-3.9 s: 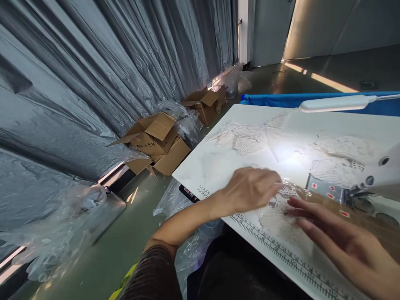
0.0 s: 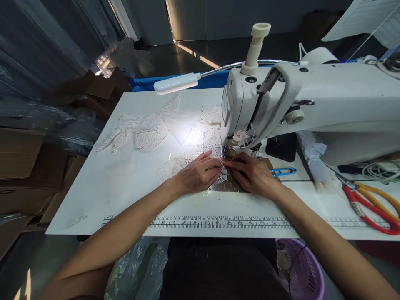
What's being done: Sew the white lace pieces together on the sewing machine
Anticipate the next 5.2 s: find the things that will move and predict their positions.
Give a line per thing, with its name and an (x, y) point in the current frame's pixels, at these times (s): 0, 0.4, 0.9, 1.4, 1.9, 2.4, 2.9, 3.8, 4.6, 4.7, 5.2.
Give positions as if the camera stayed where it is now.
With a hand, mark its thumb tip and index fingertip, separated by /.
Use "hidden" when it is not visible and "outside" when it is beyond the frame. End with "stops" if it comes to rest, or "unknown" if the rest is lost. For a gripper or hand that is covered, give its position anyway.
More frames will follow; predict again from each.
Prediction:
white lace piece: (216, 169) (216, 170) (216, 172) (215, 171) (214, 171) (215, 171) (215, 165) (216, 163) stops
left hand: (220, 173)/(222, 174) (220, 173)/(223, 174) (220, 174)/(222, 175) (219, 171)/(221, 169) (219, 172)/(222, 165) (220, 172)/(223, 165) (220, 163)/(224, 159) stops
right hand: (233, 172)/(222, 164) (236, 173)/(224, 166) (238, 175)/(224, 169) (236, 179)/(222, 176) (235, 180)/(222, 176) (236, 180)/(223, 175) (233, 175)/(222, 169) stops

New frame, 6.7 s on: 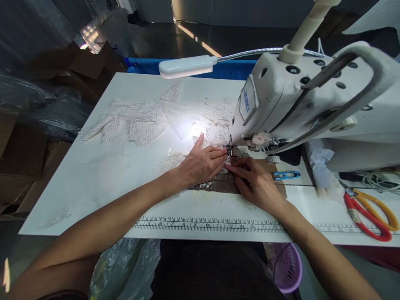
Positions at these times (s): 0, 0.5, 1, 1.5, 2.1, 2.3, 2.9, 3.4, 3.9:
white lace piece: (219, 156) (218, 147) (221, 146) (222, 147) (219, 146) (220, 146) (220, 146) (218, 144) (218, 138)
right hand: (237, 177)/(225, 168) (235, 171)/(227, 161) (246, 163)/(237, 159) (246, 164)/(239, 159) (236, 167)/(228, 158) (241, 166)/(231, 157) (241, 168)/(231, 160) (238, 170)/(227, 162) (236, 171)/(227, 162)

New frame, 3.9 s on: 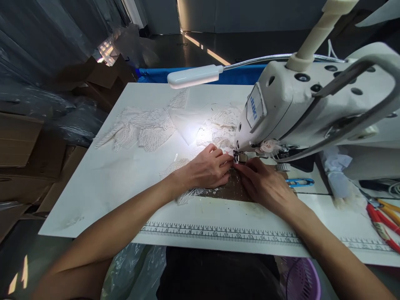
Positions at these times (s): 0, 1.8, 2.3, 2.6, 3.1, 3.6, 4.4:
white lace piece: (188, 187) (193, 186) (205, 196) (224, 262) (215, 181) (217, 185) (218, 190)
left hand: (231, 174)/(231, 168) (183, 169)/(181, 168) (210, 198)/(211, 196) (239, 239)/(246, 213) (227, 147)/(228, 147) (237, 181)/(239, 178) (228, 181)/(224, 179)

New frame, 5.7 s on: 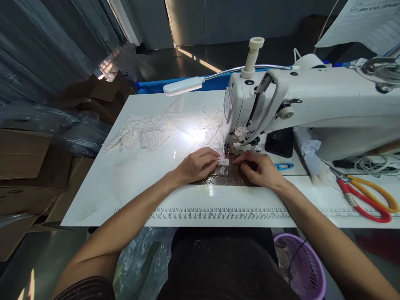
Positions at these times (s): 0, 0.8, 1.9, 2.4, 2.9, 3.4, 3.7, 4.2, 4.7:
left hand: (218, 165)/(220, 165) (221, 173)/(222, 174) (219, 174)/(220, 175) (220, 174)/(220, 174) (221, 174)/(222, 173) (221, 174)/(219, 174) (220, 174)/(219, 175) (224, 179)/(222, 163) (223, 176)/(221, 164)
right hand: (240, 166)/(231, 165) (236, 168)/(225, 160) (232, 166)/(221, 161) (237, 167)/(224, 163) (236, 168)/(224, 164) (236, 168)/(224, 162) (236, 175)/(223, 172) stops

